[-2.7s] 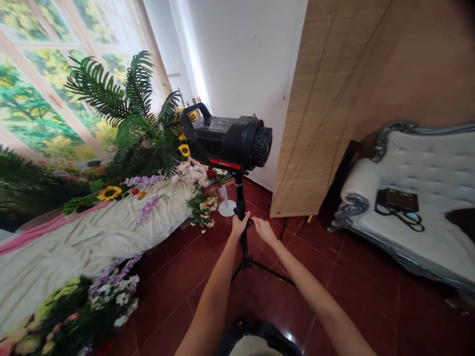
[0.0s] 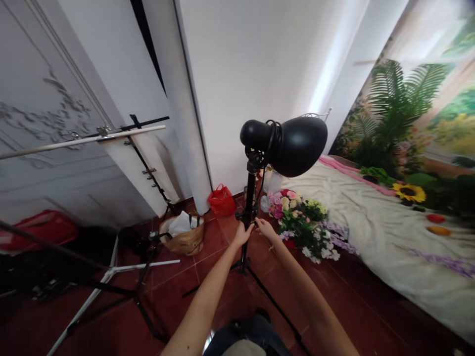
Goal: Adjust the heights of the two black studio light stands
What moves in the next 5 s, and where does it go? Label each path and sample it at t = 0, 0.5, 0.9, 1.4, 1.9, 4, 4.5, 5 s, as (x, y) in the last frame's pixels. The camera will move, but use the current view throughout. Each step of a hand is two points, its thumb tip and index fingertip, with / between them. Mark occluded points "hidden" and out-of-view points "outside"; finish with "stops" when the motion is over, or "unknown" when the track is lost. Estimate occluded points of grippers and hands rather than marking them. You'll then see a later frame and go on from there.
black dome reflector lamp on tripod stand: (251, 188) (248, 189) (248, 189) (247, 189) (247, 189) (250, 184) (254, 150) (254, 142)

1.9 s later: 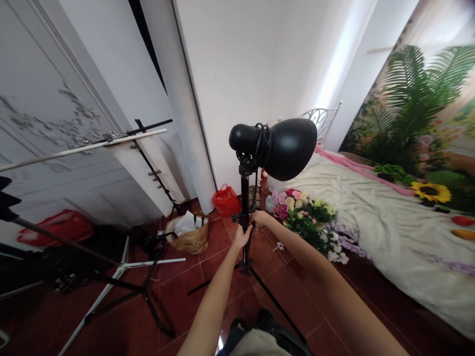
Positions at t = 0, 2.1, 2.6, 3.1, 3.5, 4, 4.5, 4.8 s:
black dome reflector lamp on tripod stand: (245, 192) (246, 187) (250, 153) (247, 146) (247, 143) (245, 147) (242, 148) (242, 149)
right hand: (248, 220)/(248, 216) (236, 216)/(240, 212) (233, 196)/(240, 188) (233, 192)/(241, 185) (232, 190)/(241, 182) (260, 231)/(257, 221) (258, 222)/(255, 218) (259, 219)/(258, 219)

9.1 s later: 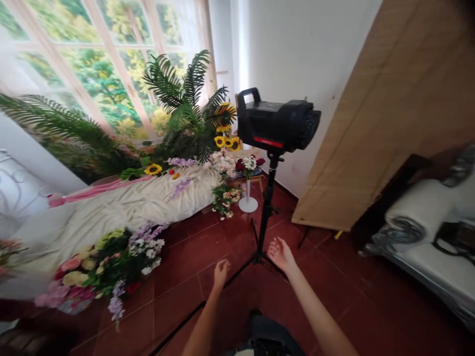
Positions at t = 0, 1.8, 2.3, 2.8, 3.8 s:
black ZHEYU LED studio light on tripod stand: (271, 181) (270, 176) (270, 176) (271, 175) (276, 150)
left hand: (239, 252)/(236, 254) (280, 198)/(275, 201) (279, 198)/(275, 201) unknown
right hand: (276, 239)/(275, 243) (283, 212)/(280, 209) (281, 205)/(281, 211) (264, 197)/(269, 186) (266, 174)/(270, 168)

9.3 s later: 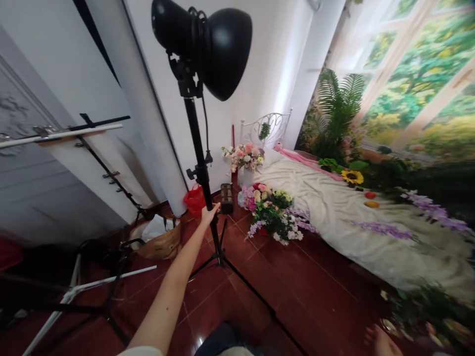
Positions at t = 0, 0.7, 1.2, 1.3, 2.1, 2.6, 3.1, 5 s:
black dome reflector lamp on tripod stand: (196, 136) (202, 141) (202, 142) (201, 142) (197, 140) (199, 141) (199, 139) (201, 158)
right hand: (377, 327)/(374, 330) (223, 217)/(221, 214) (210, 214)/(211, 208) (217, 218)/(215, 212) (219, 213)/(217, 211) (218, 213)/(216, 212) (219, 216)/(217, 214) (198, 190)/(205, 180)

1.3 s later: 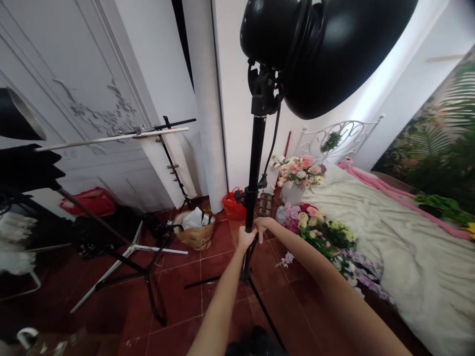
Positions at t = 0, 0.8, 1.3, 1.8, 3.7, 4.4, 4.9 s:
black dome reflector lamp on tripod stand: (256, 153) (252, 151) (254, 152) (255, 149) (255, 175) (252, 200) (252, 201)
right hand: (256, 242)/(255, 233) (259, 236)/(256, 233) (258, 235)/(255, 233) (257, 240)/(256, 235) (244, 210)/(254, 201) (244, 223)/(254, 218) (256, 247)/(262, 234)

